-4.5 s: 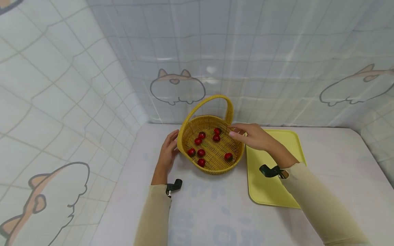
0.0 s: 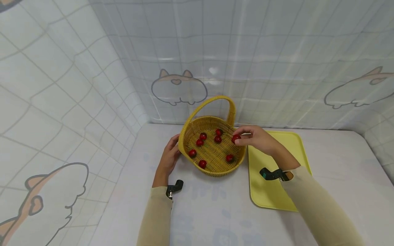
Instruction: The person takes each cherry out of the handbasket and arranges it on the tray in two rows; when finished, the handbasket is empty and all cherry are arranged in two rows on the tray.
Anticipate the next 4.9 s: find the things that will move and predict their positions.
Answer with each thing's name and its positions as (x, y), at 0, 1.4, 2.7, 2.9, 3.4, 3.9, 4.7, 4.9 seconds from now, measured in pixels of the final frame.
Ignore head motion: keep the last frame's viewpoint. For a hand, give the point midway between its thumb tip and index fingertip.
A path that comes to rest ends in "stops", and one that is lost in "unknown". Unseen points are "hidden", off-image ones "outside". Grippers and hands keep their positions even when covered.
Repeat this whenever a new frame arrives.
red cherry: (236, 139) (258, 133) (256, 135) stops
right hand: (230, 139) (255, 132) (254, 134) (255, 134) (255, 134) (255, 134) (258, 132) (254, 130)

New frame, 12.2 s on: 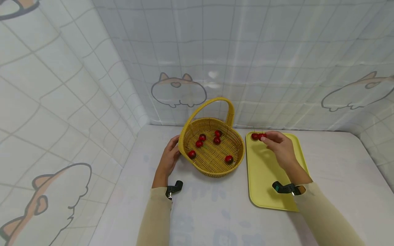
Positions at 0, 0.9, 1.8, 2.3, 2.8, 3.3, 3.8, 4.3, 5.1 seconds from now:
right hand: (259, 137) (263, 136) (261, 137) (261, 136) (260, 135) (261, 135) (264, 134) (261, 131) (223, 143)

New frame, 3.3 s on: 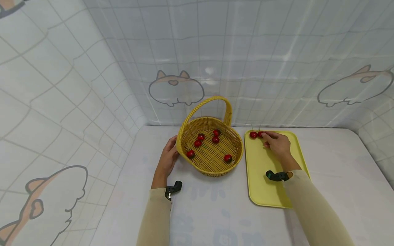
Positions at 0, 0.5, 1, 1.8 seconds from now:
right hand: (259, 133) (262, 132) (259, 128) (221, 141)

